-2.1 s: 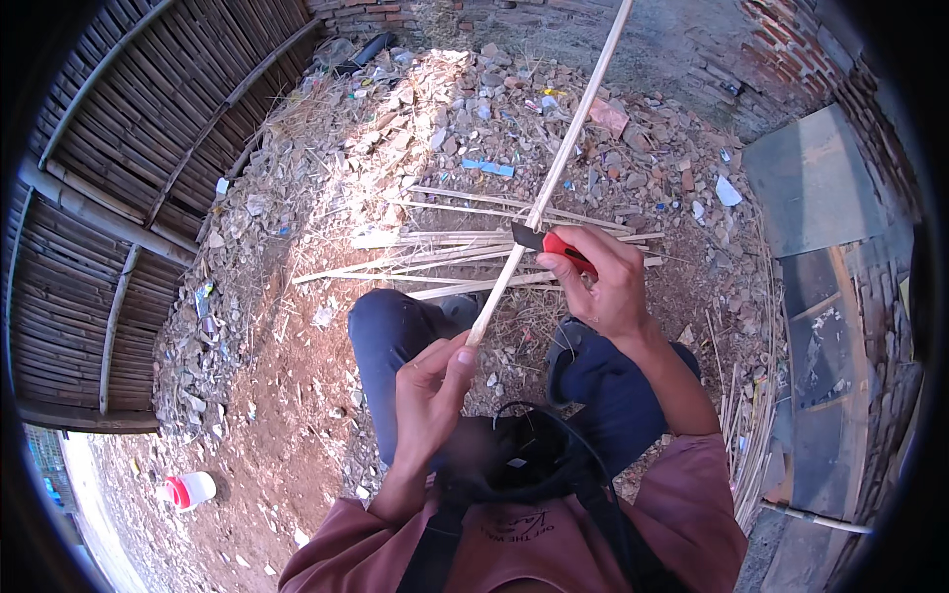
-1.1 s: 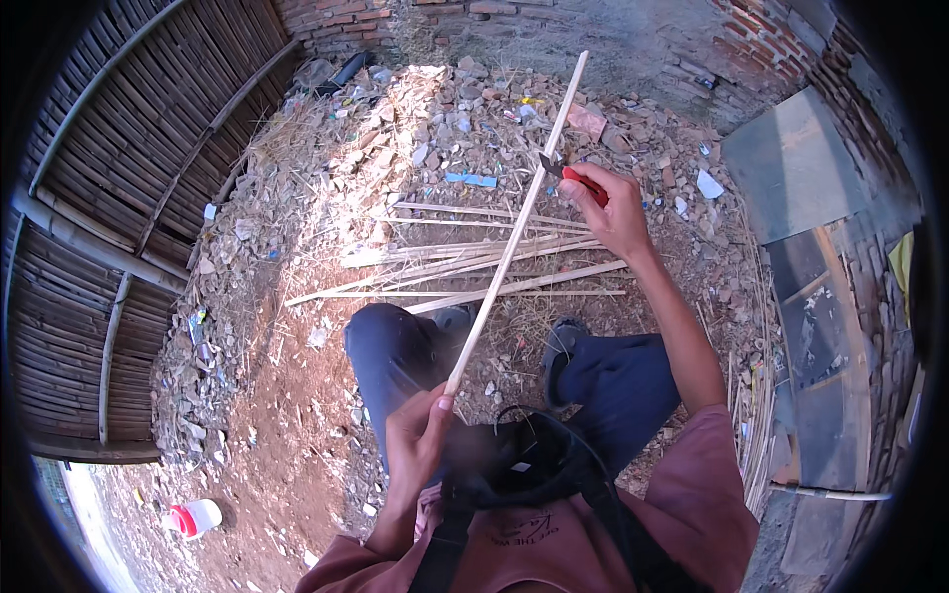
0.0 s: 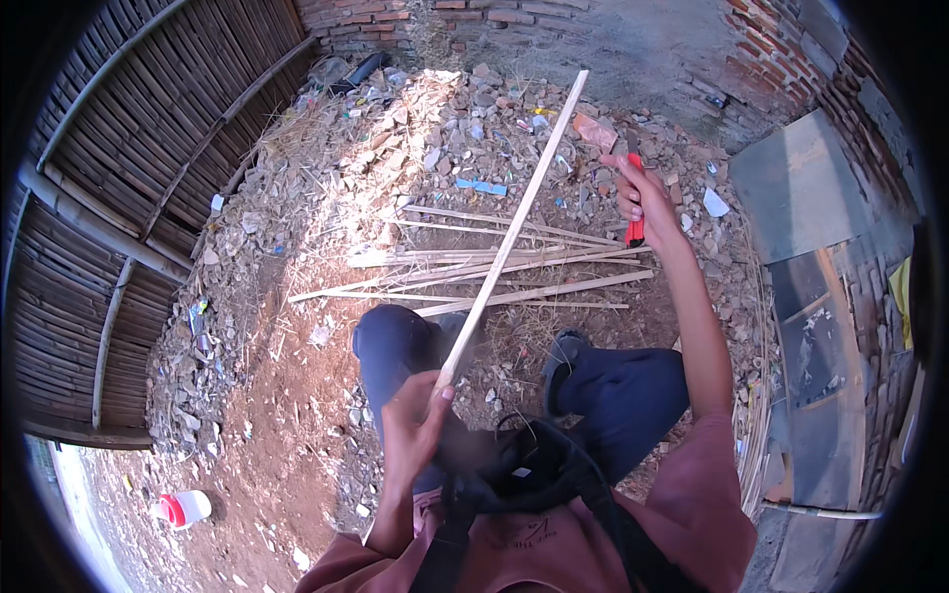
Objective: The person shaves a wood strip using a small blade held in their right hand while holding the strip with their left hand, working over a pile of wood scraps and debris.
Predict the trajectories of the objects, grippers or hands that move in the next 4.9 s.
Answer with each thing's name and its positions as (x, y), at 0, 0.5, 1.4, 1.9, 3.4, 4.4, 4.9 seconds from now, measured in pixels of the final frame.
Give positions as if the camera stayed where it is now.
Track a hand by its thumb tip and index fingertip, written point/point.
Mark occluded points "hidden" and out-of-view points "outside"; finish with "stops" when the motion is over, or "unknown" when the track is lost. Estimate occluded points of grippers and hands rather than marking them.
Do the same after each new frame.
long bamboo strip: (516, 225) (579, 190) (541, 182) (517, 182) stops
red utility knife: (635, 193) (594, 251) (526, 324) (511, 340) (504, 339) (507, 326) (517, 311)
left hand: (446, 388)/(444, 378) (476, 357)/(510, 369) (496, 362)/(496, 354) (507, 360)/(496, 358) (502, 352)/(487, 347) (500, 343)/(484, 351) (502, 348)/(483, 362)
right hand: (619, 162)/(601, 167) (550, 256)/(536, 234) (512, 343)/(521, 316) (500, 360)/(504, 329) (500, 352)/(499, 328) (502, 337)/(503, 318) (513, 317)/(521, 297)

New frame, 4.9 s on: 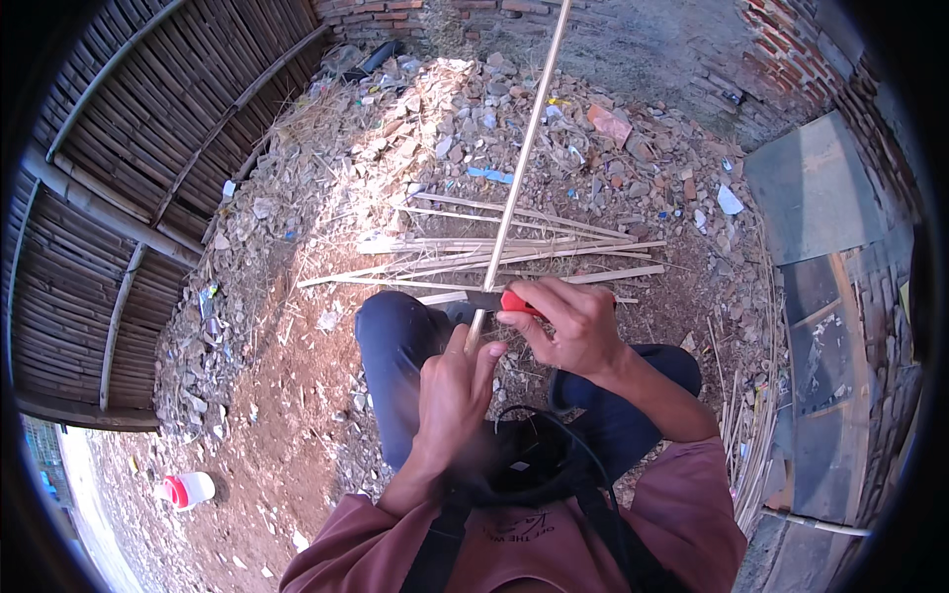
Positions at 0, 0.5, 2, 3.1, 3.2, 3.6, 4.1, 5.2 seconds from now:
long bamboo strip: (520, 168) (535, 173) (519, 173) (526, 219) (522, 227) (518, 251) (503, 235) (583, 179)
red utility knife: (516, 301) (536, 285) (517, 293) (575, 186) (578, 175) (599, 125) hidden (595, 257)
left hand: (499, 338)/(481, 352) (497, 348)/(475, 362) (488, 346)/(473, 357) (473, 388)/(457, 399) (471, 392)/(456, 402) (467, 401)/(456, 409) (439, 390)/(437, 404) (497, 353)/(492, 367)
right hand: (512, 307)/(520, 287) (522, 293)/(532, 273) (503, 305)/(516, 287) (558, 191)/(565, 182) (563, 176)/(570, 170) (582, 119)/(585, 117) (628, 195)/(645, 202) (551, 269)/(536, 245)

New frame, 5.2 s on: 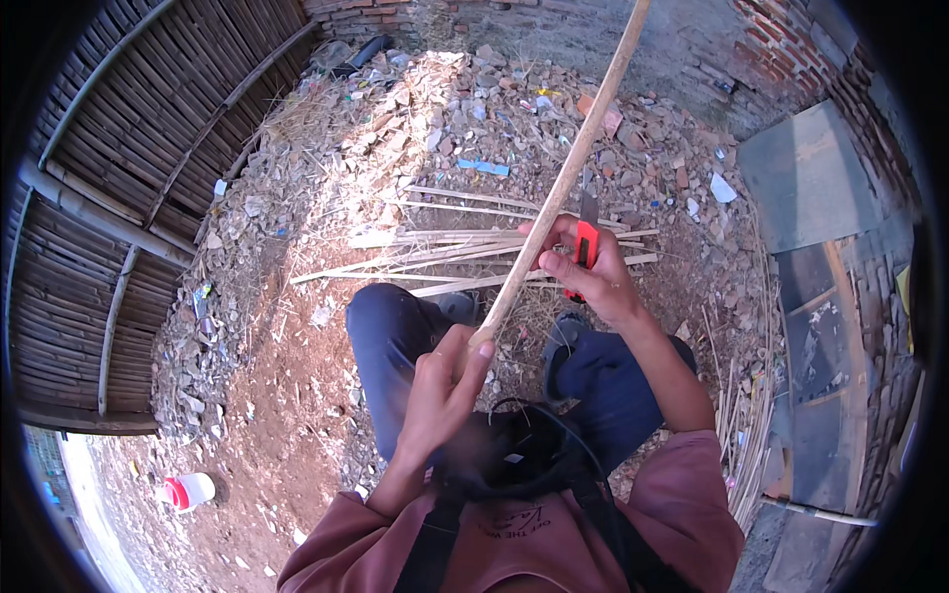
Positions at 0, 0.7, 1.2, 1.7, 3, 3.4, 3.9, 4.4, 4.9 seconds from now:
long bamboo strip: (572, 166) (549, 171) (523, 164) (526, 168) (520, 162) (521, 161) (522, 161) (522, 160) (515, 157)
red utility knife: (586, 245) (540, 275) (502, 320) (502, 317) (497, 309) (498, 313) (495, 319) (498, 313) (502, 299)
left hand: (488, 343)/(484, 357) (498, 351)/(478, 342) (499, 339)/(465, 332) (498, 336)/(463, 330) (487, 322)/(467, 328) (489, 332)/(469, 335) (492, 335)/(482, 326) (492, 329)/(483, 328) (481, 322)/(468, 333)
right hand: (541, 257)/(526, 233) (523, 295)/(528, 270) (490, 337)/(495, 313) (493, 331)/(493, 309) (483, 326)/(488, 300) (492, 327)/(490, 302) (491, 333)/(489, 311) (493, 326)/(492, 304) (491, 315)/(498, 290)

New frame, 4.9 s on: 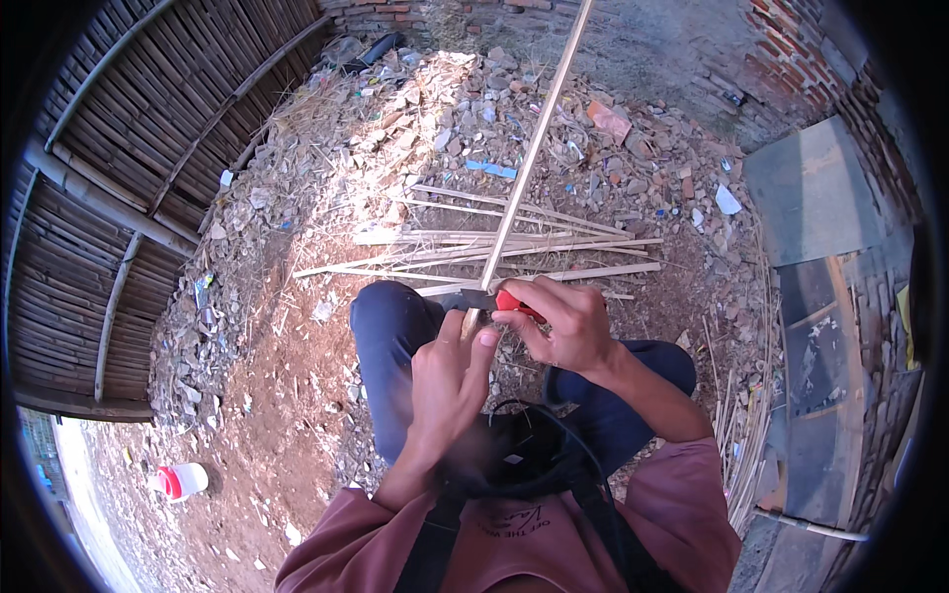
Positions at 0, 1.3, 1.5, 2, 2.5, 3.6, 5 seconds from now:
long bamboo strip: (528, 160) (558, 164) (555, 163) (549, 161) (560, 172) (523, 217) (531, 165)
red utility knife: (510, 301) (508, 313) (508, 311) (509, 309) (582, 233) (620, 93) (499, 338)
left hand: (488, 322)/(474, 333) (499, 328)/(481, 324) (501, 326)/(477, 333) (501, 325)/(469, 348) (490, 356)/(460, 379) (448, 397)/(431, 413) (504, 362)/(490, 348)
right hand: (498, 316)/(506, 292) (501, 323)/(503, 299) (501, 320)/(504, 296) (500, 315)/(506, 295) (560, 240)/(571, 218) (605, 85)/(606, 85) (489, 354)/(494, 327)

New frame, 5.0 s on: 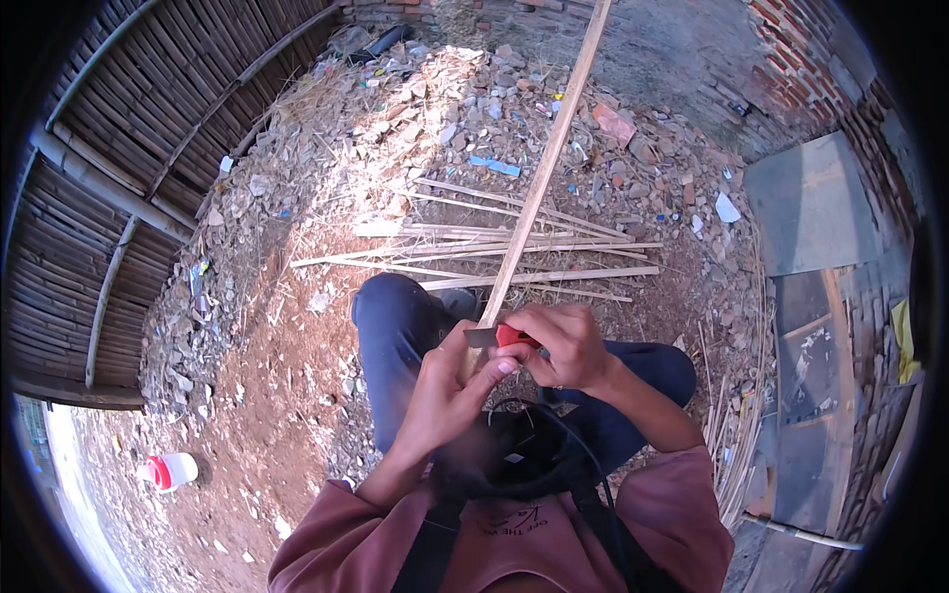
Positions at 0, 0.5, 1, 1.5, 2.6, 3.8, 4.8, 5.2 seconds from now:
long bamboo strip: (547, 163) (551, 164) (561, 164) (568, 162) (550, 167) (566, 165) (550, 163) (562, 166)
red utility knife: (509, 335) (511, 330) (512, 329) (513, 326) (558, 301) (518, 333) (510, 325) (516, 316)
left hand: (513, 360)/(498, 345) (511, 348)/(499, 336) (513, 346)/(495, 334) (513, 345)/(491, 338) (496, 354)/(472, 365) (505, 355)/(493, 339) (498, 338)/(482, 342) (503, 330)/(481, 345)
right hand: (498, 351)/(504, 324) (508, 345)/(510, 318) (510, 338)/(512, 313) (509, 333)/(513, 311) (547, 299)/(557, 277) (504, 347)/(516, 324) (499, 339)/(510, 317) (500, 332)/(515, 306)

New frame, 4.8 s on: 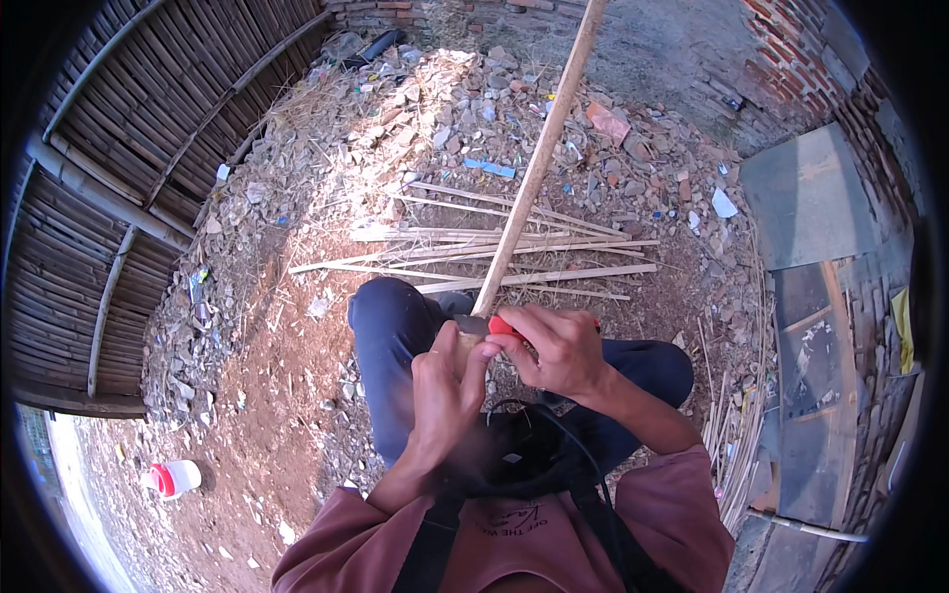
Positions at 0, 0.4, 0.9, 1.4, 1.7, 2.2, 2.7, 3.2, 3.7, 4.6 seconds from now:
long bamboo strip: (538, 163) (551, 166) (567, 161) (565, 155) (564, 154) (594, 217) (543, 180) (558, 182) (583, 202) (556, 223)
red utility knife: (503, 326) (508, 317) (512, 317) (513, 315) (514, 315) (654, 196) (659, 200) (591, 253) (614, 213) (677, 86)
left hand: (491, 340)/(476, 343) (496, 331)/(475, 346) (501, 335)/(487, 333) (503, 334)/(484, 346) (502, 335)/(481, 351) (499, 370)/(487, 378) (473, 369)/(464, 377) (475, 372)/(467, 374) (478, 380)/(462, 390) (466, 386)/(455, 396)
right hand: (492, 340)/(503, 318) (493, 333)/(507, 307) (499, 328)/(514, 305) (501, 325)/(515, 304) (502, 324)/(517, 305) (612, 214)/(619, 206) (647, 199)/(650, 197) (570, 264)/(582, 242) (596, 221)/(607, 202) (672, 80)/(672, 84)

